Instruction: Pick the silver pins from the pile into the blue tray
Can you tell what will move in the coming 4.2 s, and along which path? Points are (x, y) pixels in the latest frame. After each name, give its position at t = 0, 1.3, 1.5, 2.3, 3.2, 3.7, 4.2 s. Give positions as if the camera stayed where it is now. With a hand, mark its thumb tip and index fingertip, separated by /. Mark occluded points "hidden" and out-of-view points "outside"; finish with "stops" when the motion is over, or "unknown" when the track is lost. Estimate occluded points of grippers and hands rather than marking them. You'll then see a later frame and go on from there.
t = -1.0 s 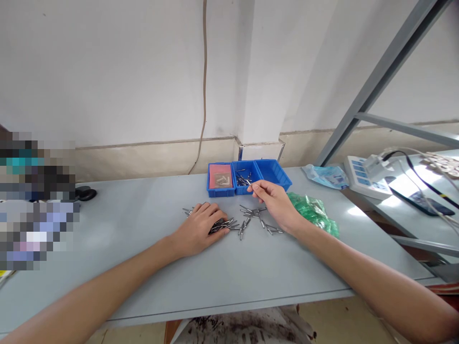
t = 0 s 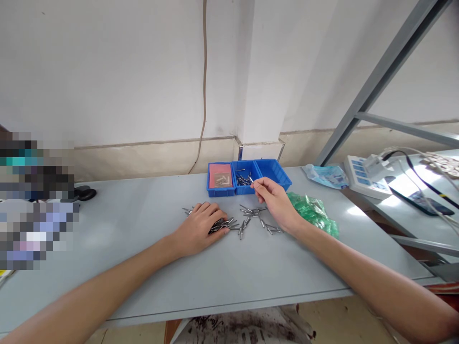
silver pin: (251, 180) (242, 189) (243, 189) (243, 190) (247, 187) stops
right hand: (255, 183)/(253, 189) (246, 193)/(244, 199) (246, 191)/(245, 201) (248, 192)/(248, 193) (251, 191)/(251, 192) stops

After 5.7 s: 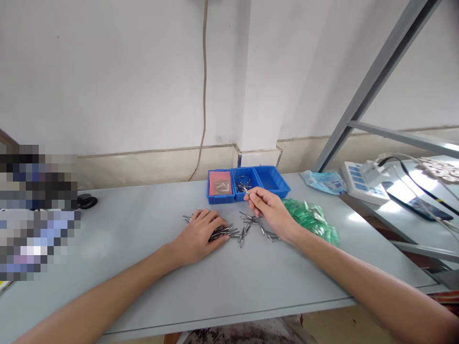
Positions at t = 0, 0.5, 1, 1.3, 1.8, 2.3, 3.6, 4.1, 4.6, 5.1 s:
silver pin: (246, 190) (244, 195) (241, 199) (244, 192) (245, 191) (245, 191) (246, 190) stops
right hand: (250, 193)/(247, 201) (247, 198)/(247, 199) (245, 201)/(247, 201) (248, 196)/(249, 199) (249, 195)/(248, 199) stops

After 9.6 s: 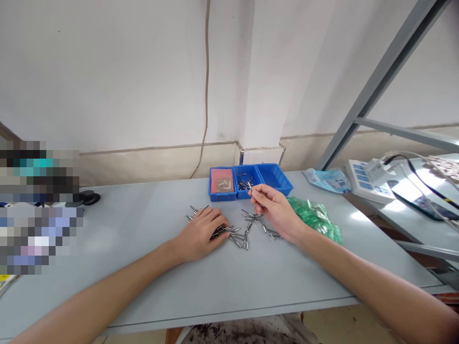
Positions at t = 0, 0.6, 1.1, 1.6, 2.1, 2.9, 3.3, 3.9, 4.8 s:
silver pin: (250, 186) (250, 188) (244, 195) (247, 189) (247, 188) (249, 193) (249, 194) (249, 194) (242, 197)
right hand: (252, 191)/(252, 195) (251, 192)/(253, 196) (249, 198)/(251, 200) (250, 193)/(249, 198) (250, 193)/(247, 197) (248, 197)/(253, 200) (248, 197)/(254, 200) (247, 197)/(253, 200) (247, 198)/(244, 204)

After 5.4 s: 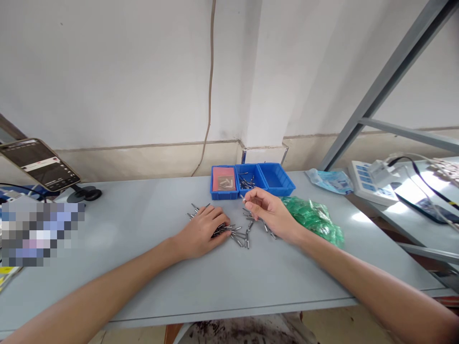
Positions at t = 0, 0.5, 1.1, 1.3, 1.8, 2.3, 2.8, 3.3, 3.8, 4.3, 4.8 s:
silver pin: (242, 198) (242, 201) (244, 198) (246, 194) (248, 190) (251, 192) (254, 182) (256, 188) (251, 194) (254, 186) (257, 185)
right hand: (246, 202)/(247, 204) (246, 204)/(248, 205) (248, 200)/(248, 203) (250, 195)/(247, 201) (250, 194)/(249, 197) (252, 195)/(254, 196) (258, 185)/(255, 191) (257, 192)/(259, 193) (251, 198)/(256, 200) (258, 190)/(254, 195) (257, 191)/(258, 193)

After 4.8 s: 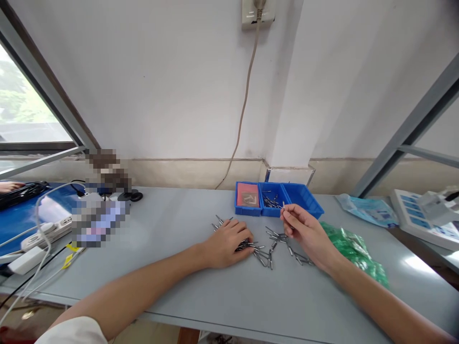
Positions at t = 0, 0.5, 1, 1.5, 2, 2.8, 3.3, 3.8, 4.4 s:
silver pin: (283, 205) (281, 211) (280, 210) (279, 209) (277, 210) (273, 215) (277, 213) (278, 211) (280, 209)
right hand: (284, 211)/(283, 213) (281, 213)/(285, 215) (282, 214)/(284, 216) (282, 212)/(279, 217) (282, 213)/(275, 215) (274, 219)/(277, 218) (279, 214)/(279, 217) (281, 214)/(279, 222) (282, 213)/(279, 219)

